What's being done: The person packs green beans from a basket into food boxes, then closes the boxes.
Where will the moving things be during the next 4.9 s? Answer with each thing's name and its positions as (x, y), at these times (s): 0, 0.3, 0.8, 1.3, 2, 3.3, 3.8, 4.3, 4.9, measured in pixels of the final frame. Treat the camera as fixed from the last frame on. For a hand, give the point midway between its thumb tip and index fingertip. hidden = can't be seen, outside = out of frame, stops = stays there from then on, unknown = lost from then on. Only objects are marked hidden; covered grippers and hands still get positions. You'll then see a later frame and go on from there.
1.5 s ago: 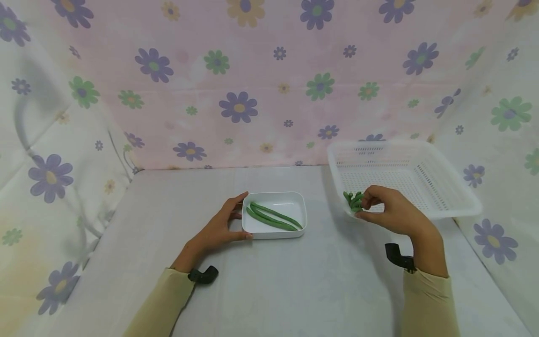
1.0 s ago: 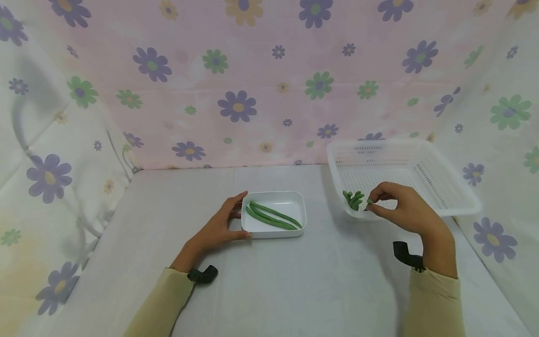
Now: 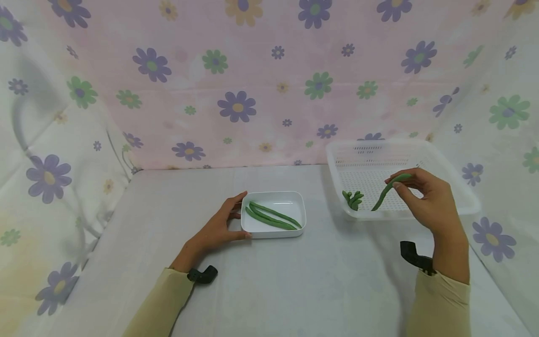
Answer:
curved green bean: (387, 188) (390, 186) (394, 185) (363, 189) (312, 194) (279, 199) (271, 207) (270, 212) (271, 212)
right hand: (388, 183) (391, 182) (393, 180) (359, 188) (305, 191) (273, 206) (273, 213) stops

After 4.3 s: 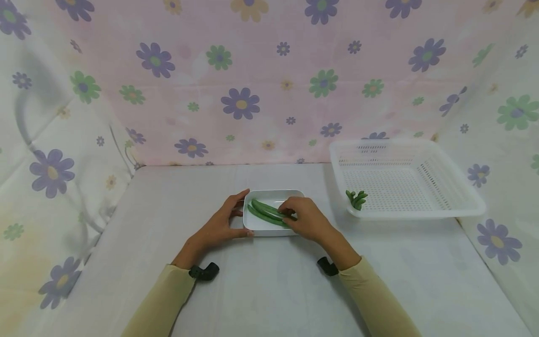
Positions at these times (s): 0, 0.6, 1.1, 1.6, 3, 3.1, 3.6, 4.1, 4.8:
right hand: (275, 217) (276, 216) (277, 215) (288, 203) (366, 187) (362, 192) (354, 204) (353, 204) (359, 201)

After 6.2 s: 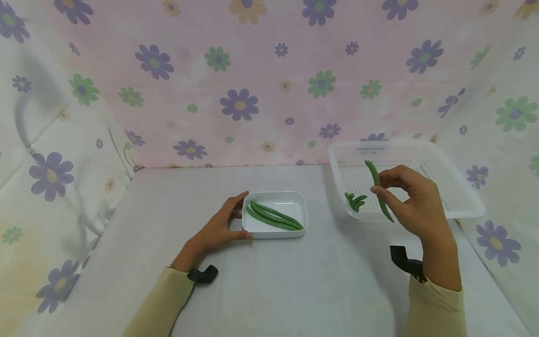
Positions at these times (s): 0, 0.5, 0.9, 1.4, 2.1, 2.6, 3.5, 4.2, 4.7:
green bean: (378, 189) (365, 202) (331, 201) (307, 198) (288, 201) (282, 204) (272, 210) stops
right hand: (370, 188) (355, 203) (324, 207) (300, 202) (279, 204) (275, 208) (274, 214) (274, 217) (274, 218)

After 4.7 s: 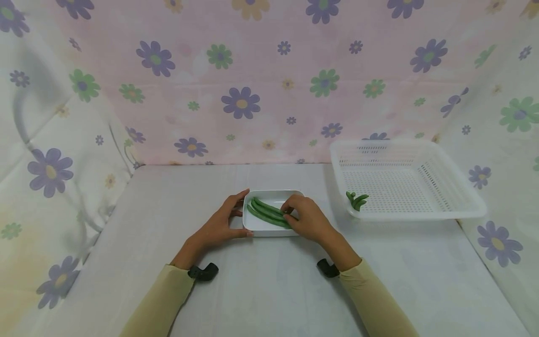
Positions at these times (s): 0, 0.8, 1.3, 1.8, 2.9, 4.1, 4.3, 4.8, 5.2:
right hand: (278, 215) (285, 207) (303, 197) (339, 181) (361, 184) (350, 199) (350, 199) (351, 198) (352, 193)

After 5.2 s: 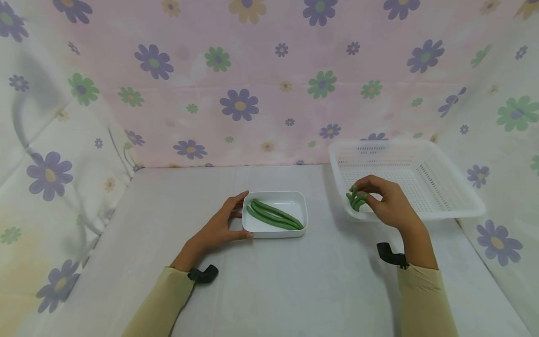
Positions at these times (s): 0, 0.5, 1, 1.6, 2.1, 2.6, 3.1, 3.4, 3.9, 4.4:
green bean: (355, 191) (362, 184) (370, 173) (353, 172) (324, 178) (297, 189) (286, 196) (281, 200) (276, 204) (273, 210)
right hand: (351, 193) (360, 179) (368, 170) (348, 168) (319, 177) (290, 187) (278, 197) (274, 202) (272, 208) (274, 216)

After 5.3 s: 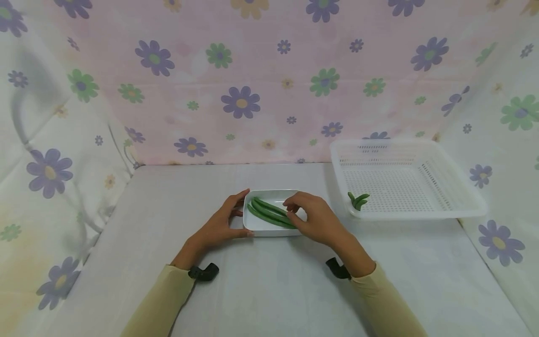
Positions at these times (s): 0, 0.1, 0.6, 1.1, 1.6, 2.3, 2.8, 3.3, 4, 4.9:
green bean: hidden hidden hidden hidden (353, 199) (353, 199) (353, 195) (353, 195) (352, 193) (358, 181)
right hand: (281, 211) (282, 210) (299, 201) (325, 189) (359, 175) (360, 184) (352, 197) (351, 200) (350, 201) (355, 186)

